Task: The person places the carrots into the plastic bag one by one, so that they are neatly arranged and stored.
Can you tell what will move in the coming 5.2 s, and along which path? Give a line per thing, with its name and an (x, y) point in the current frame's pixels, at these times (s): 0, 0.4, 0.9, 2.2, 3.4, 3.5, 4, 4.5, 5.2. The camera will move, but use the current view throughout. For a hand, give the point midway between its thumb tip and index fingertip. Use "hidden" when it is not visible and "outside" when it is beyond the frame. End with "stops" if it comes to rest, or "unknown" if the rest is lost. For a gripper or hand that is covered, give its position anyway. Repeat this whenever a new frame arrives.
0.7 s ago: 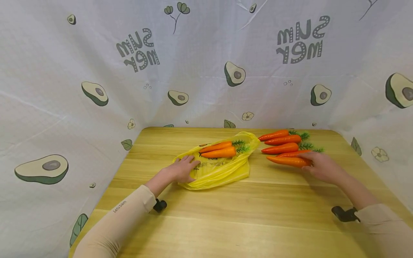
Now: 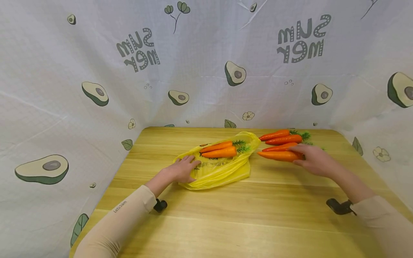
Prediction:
light orange carrot: (283, 156) (274, 152) (261, 150) (227, 153) (222, 158) stops
right hand: (299, 157) (290, 154) (277, 150) (241, 153) (239, 158) (240, 159) (240, 161) (241, 161) (244, 159)

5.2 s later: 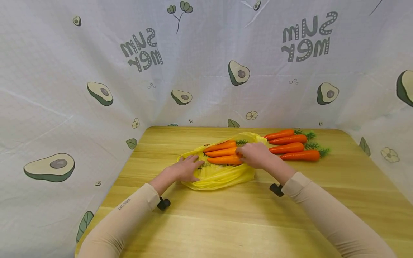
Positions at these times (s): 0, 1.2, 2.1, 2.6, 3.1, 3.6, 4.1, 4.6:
right hand: (246, 159) (261, 151) (293, 149) (301, 152) (307, 153) (316, 157) stops

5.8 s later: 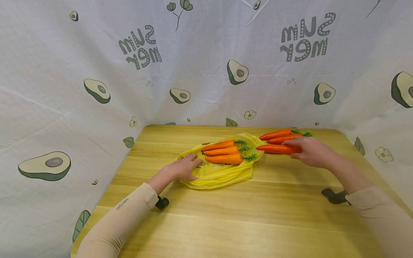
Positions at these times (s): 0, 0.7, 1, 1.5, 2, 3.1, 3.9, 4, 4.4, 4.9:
red-orange carrot: (281, 149) (268, 149) (259, 150) (247, 153) (228, 158) (219, 168) (222, 168) stops
right hand: (295, 150) (281, 152) (273, 153) (260, 156) (243, 160) (233, 168) (239, 169) (239, 169) (244, 171) (242, 167)

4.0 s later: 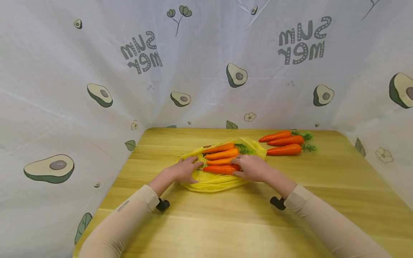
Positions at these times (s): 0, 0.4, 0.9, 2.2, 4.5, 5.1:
right hand: (239, 171) (244, 173) (242, 169) (255, 148) unknown

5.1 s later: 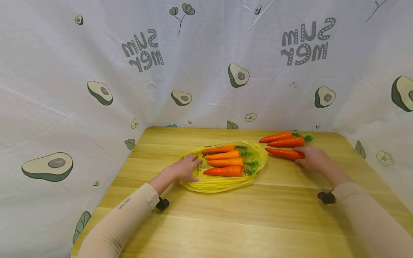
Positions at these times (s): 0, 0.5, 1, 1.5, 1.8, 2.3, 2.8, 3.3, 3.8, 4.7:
red-orange carrot: (286, 154) (286, 149) (282, 145) (273, 142) (265, 143) (256, 144) (247, 147) (236, 150) (226, 154) (221, 151)
right hand: (224, 176) (302, 153) (297, 148) (289, 145) (283, 144) (273, 146) (263, 148) (252, 151) (242, 153) (238, 148)

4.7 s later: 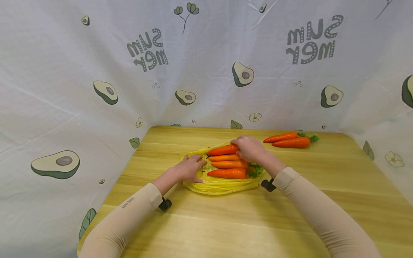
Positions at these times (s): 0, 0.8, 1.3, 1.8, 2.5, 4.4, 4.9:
right hand: (242, 148) (239, 148) (245, 144) (265, 140) (286, 139) (310, 149) unknown

